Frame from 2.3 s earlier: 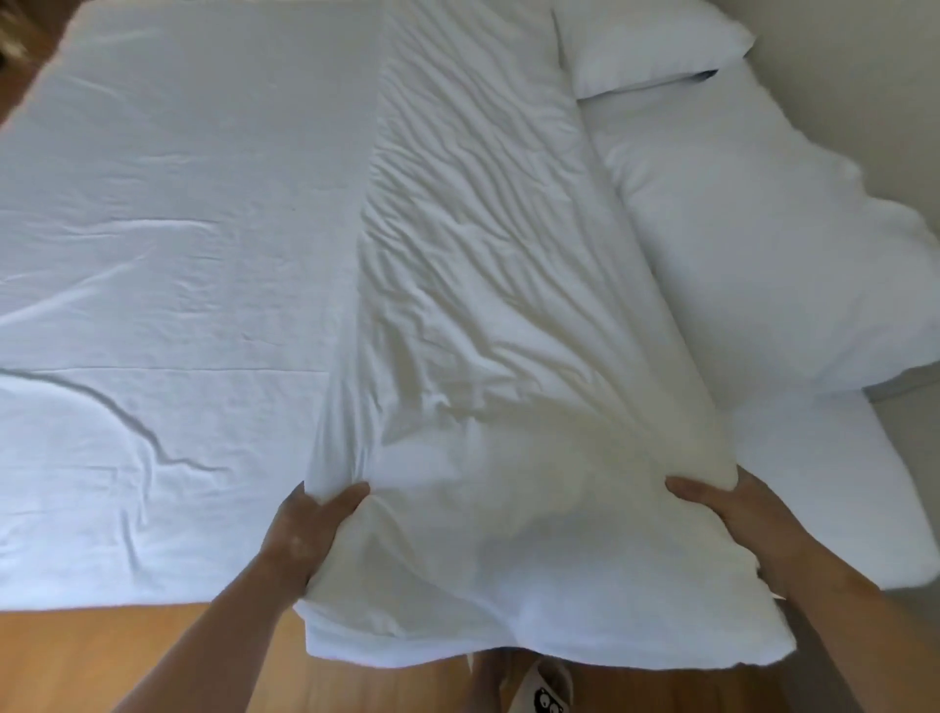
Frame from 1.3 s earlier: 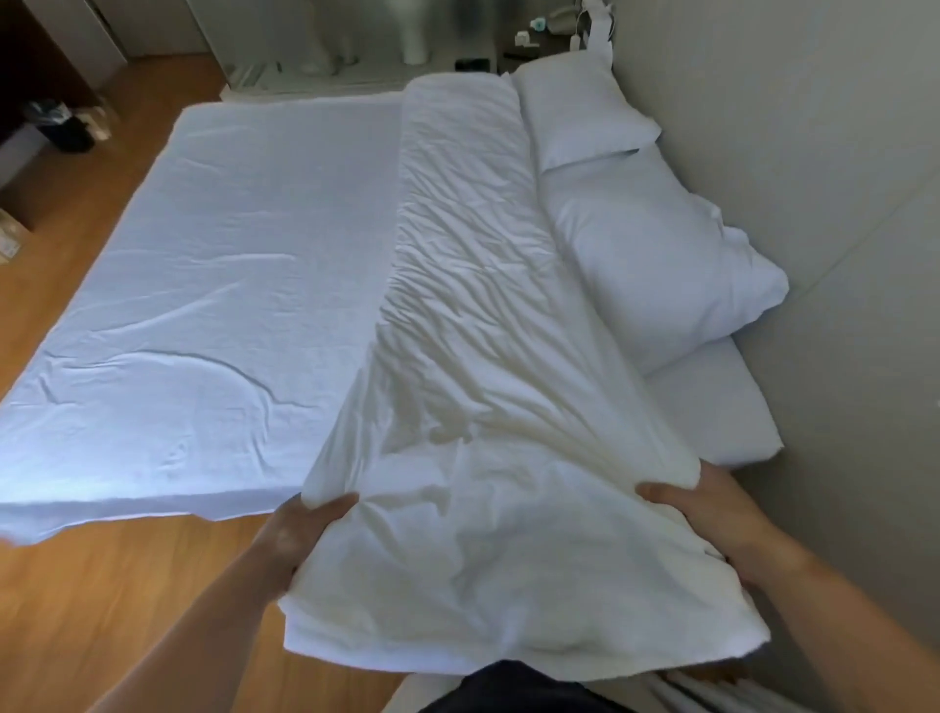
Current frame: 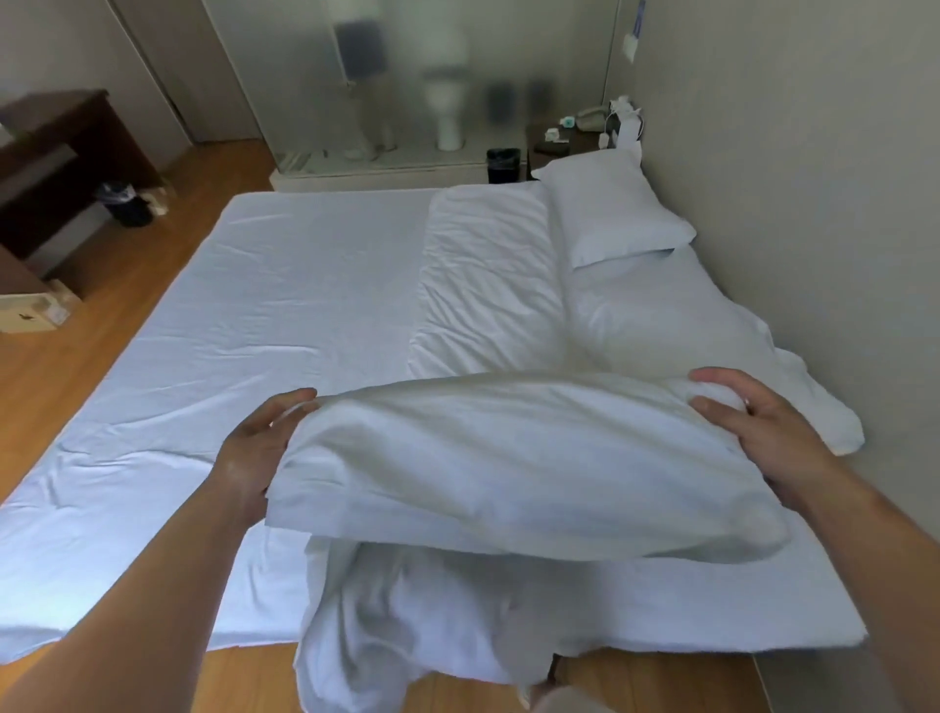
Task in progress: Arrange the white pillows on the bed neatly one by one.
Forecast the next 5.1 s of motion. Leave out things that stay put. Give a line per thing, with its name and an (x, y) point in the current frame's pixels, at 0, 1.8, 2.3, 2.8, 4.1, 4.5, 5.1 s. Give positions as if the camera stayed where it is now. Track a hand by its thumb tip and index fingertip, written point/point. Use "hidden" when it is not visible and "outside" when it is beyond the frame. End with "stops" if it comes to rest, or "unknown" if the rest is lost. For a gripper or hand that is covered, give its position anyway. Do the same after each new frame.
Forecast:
white duvet: (507, 426) (488, 317) (485, 320) (497, 298) (499, 290) (492, 293) (488, 309)
left hand: (317, 406)/(317, 393) (440, 313)/(428, 317) (434, 372)/(431, 389) (514, 295)/(517, 303) (467, 287)/(453, 300) (463, 292)/(458, 282) (463, 309)/(460, 301)
right hand: (687, 387)/(687, 370) (533, 311)/(547, 313) (485, 386)/(500, 356) (551, 339)/(557, 333) (551, 294)/(552, 301) (543, 290)/(546, 289) (509, 315)/(510, 302)

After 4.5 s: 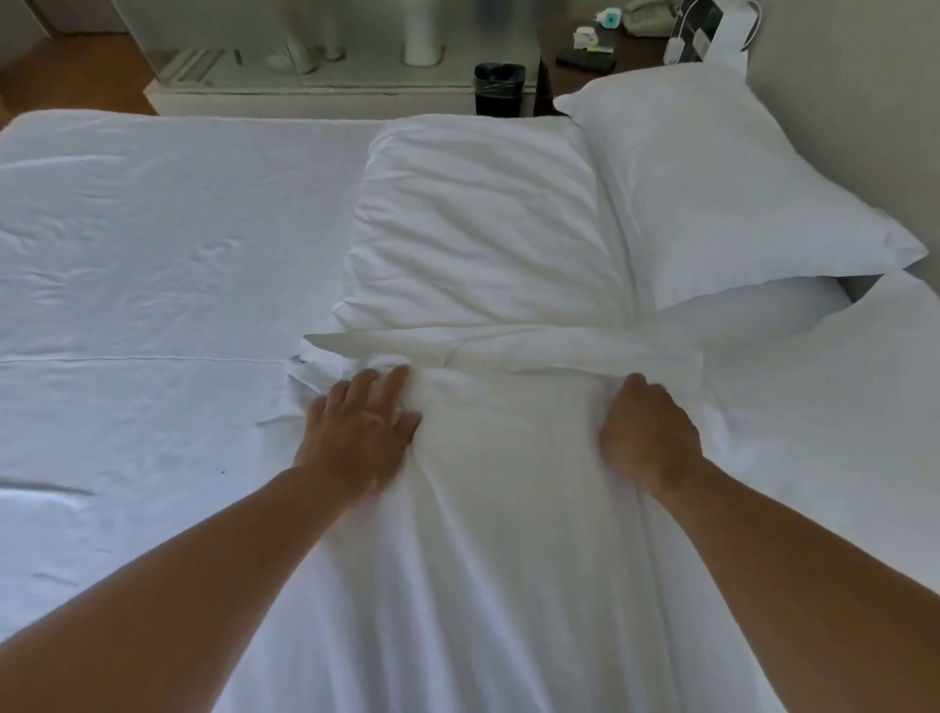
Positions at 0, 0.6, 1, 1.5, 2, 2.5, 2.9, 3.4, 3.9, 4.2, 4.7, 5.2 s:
white duvet: (492, 412) (478, 418) (491, 426) (482, 515) (491, 657) outside outside outside outside outside outside outside
left hand: (415, 414)/(407, 373) (419, 427)/(415, 389) (409, 418)/(398, 378) (463, 525)/(447, 454) outside outside outside outside outside outside outside outside
right hand: (626, 413)/(630, 401) (527, 442)/(526, 396) (588, 413)/(593, 376) (499, 582)/(510, 481) outside outside outside outside outside outside outside outside

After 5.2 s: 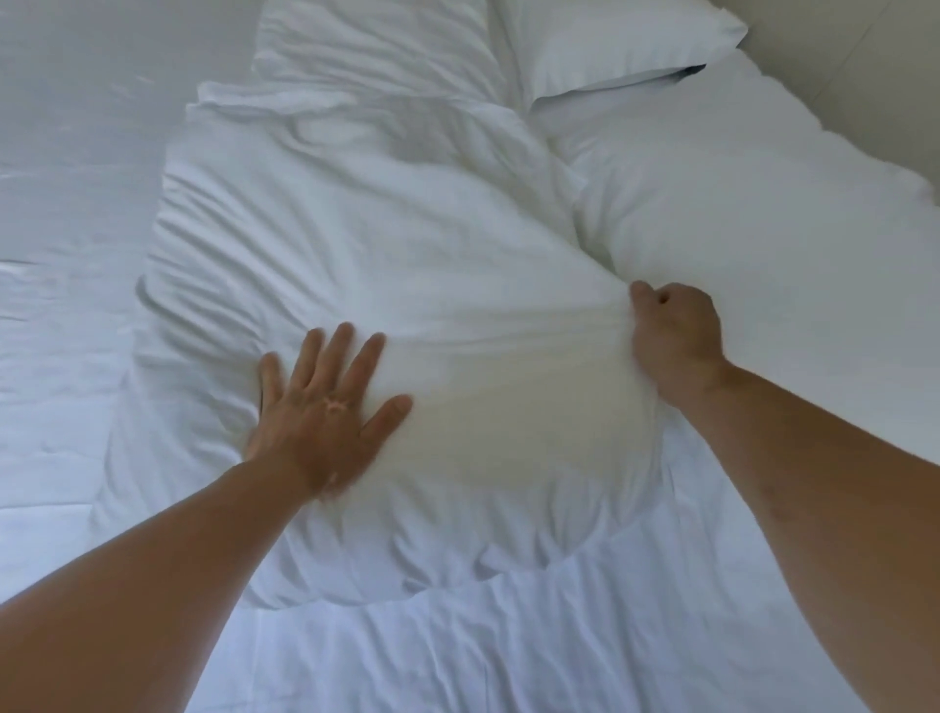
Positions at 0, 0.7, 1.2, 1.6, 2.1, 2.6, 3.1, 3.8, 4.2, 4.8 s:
white duvet: (397, 279) (382, 337) (360, 325) (353, 311) (350, 287) (364, 307) (190, 468) hidden hidden hidden
left hand: (399, 396)/(371, 332) (224, 614)/(120, 550) (152, 592)/(93, 586) (75, 622)/(118, 539) (163, 424)/(127, 472) (157, 560)/(168, 544) outside unknown
right hand: (645, 279)/(642, 323) (575, 615)/(573, 558) (660, 533)/(717, 552) (651, 456)/(635, 429) (574, 358)/(588, 390) (558, 523)/(569, 477) outside unknown

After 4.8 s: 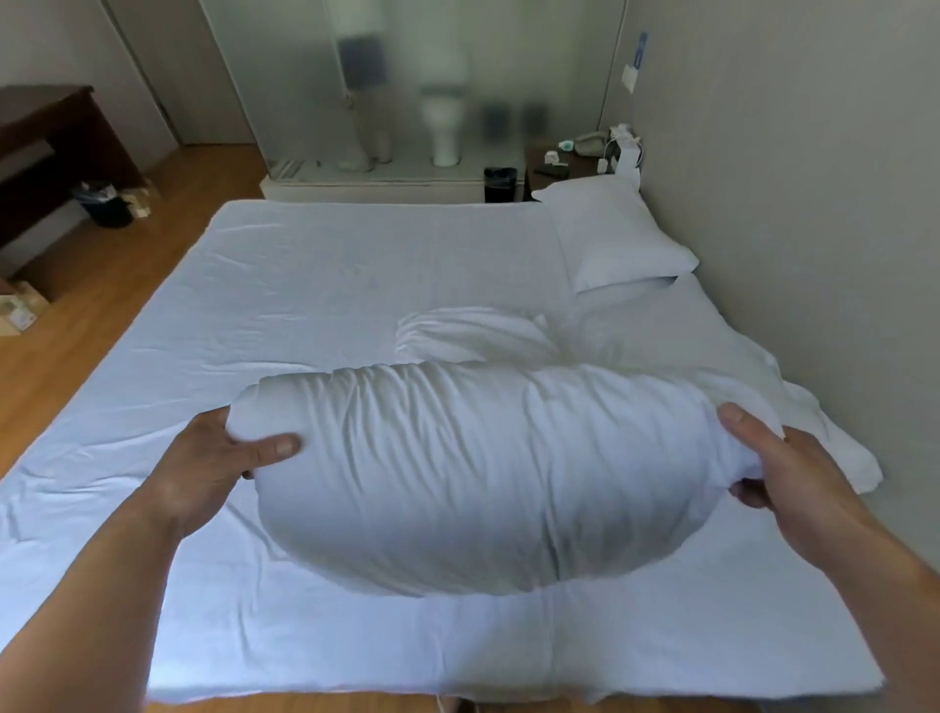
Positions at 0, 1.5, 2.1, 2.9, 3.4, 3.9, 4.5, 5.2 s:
white duvet: (492, 448) (467, 348) (470, 360) (469, 356) (467, 341) (476, 368) (471, 371) (471, 383)
left hand: (294, 447)/(295, 418) (437, 314)/(429, 300) (415, 295)/(399, 303) (400, 299)/(390, 310) (451, 299)/(449, 291) (436, 308)/(423, 306) (447, 368)/(444, 353) (399, 420)/(378, 419)
right hand: (740, 416)/(704, 441) (487, 313)/(495, 302) (508, 298)/(520, 300) (530, 293)/(536, 308) (485, 286)/(493, 285) (512, 311)/(522, 315) (484, 354)/(487, 344) (551, 406)/(572, 401)

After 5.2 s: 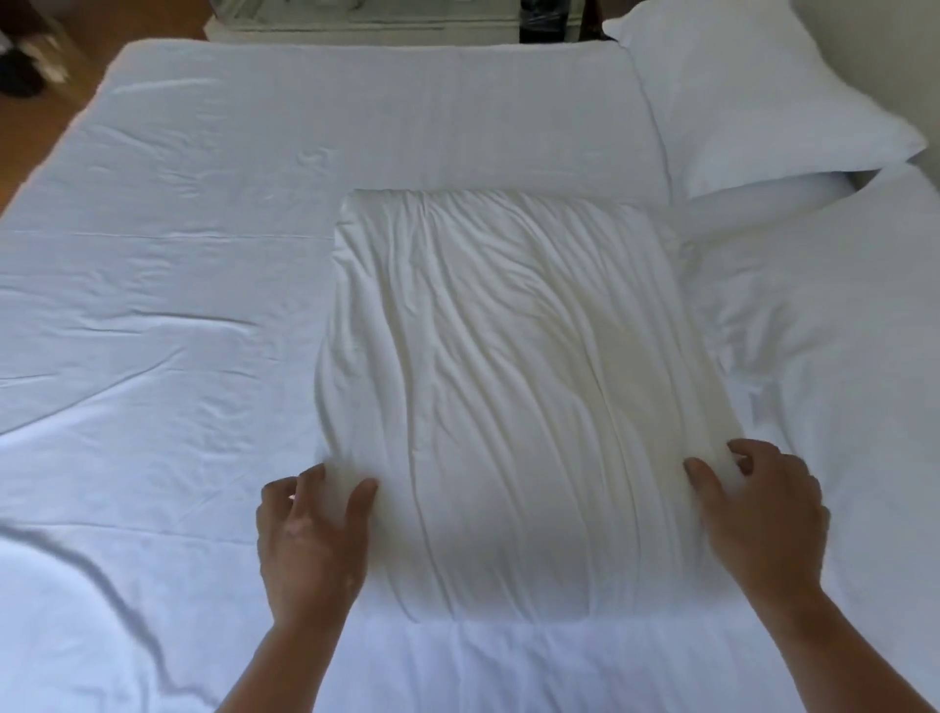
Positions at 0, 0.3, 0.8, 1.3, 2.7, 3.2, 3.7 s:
white duvet: (521, 404) (531, 422) (534, 430) (548, 439) (516, 437) (520, 427) (501, 350)
left hand: (373, 490)/(331, 480) (316, 517)/(333, 526) (333, 484)/(330, 501) (323, 480)/(308, 527) (297, 574)/(275, 568) (427, 419)/(401, 372) (440, 263)/(419, 230)
right hand: (694, 470)/(739, 456) (758, 500)/(755, 513) (734, 477)/(724, 526) (846, 488)/(826, 526) (759, 577)/(770, 582) (588, 430)/(600, 377) (534, 264)/(555, 233)

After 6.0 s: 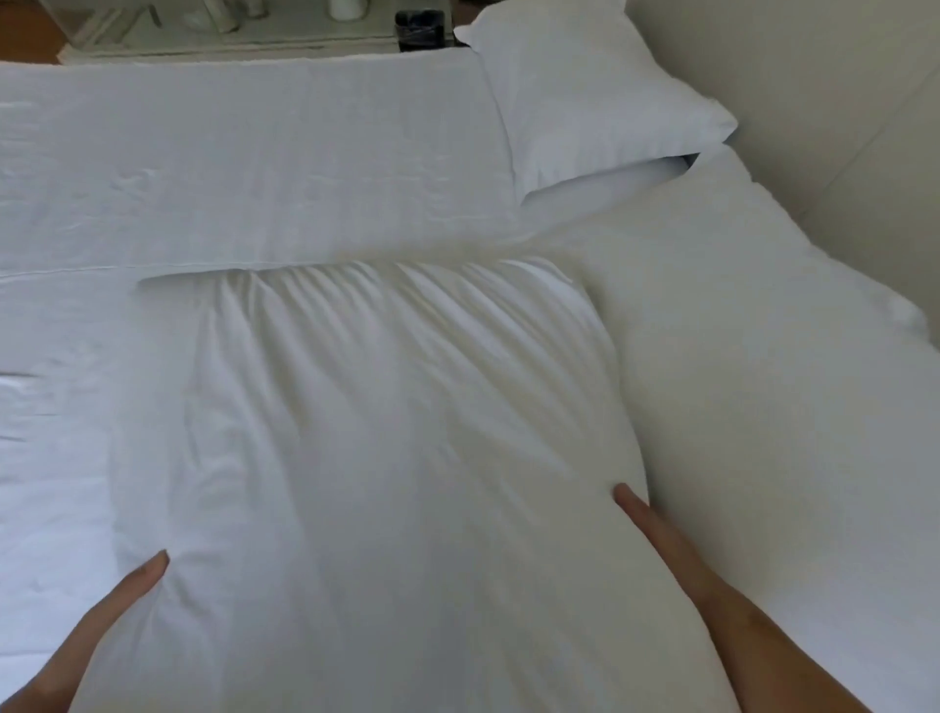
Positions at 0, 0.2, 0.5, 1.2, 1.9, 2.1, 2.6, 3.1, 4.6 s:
white duvet: (389, 507) (367, 514) (340, 505) (283, 455) (283, 455) (283, 455) (283, 455) (283, 455) hidden
large white pillow: (778, 426) (778, 426) (778, 426) (824, 407) (590, 264) (85, 321) outside (19, 521) (19, 521)
right hand: (607, 492)/(595, 506) (630, 466)/(625, 474) (765, 448)/(774, 399) outside outside unknown

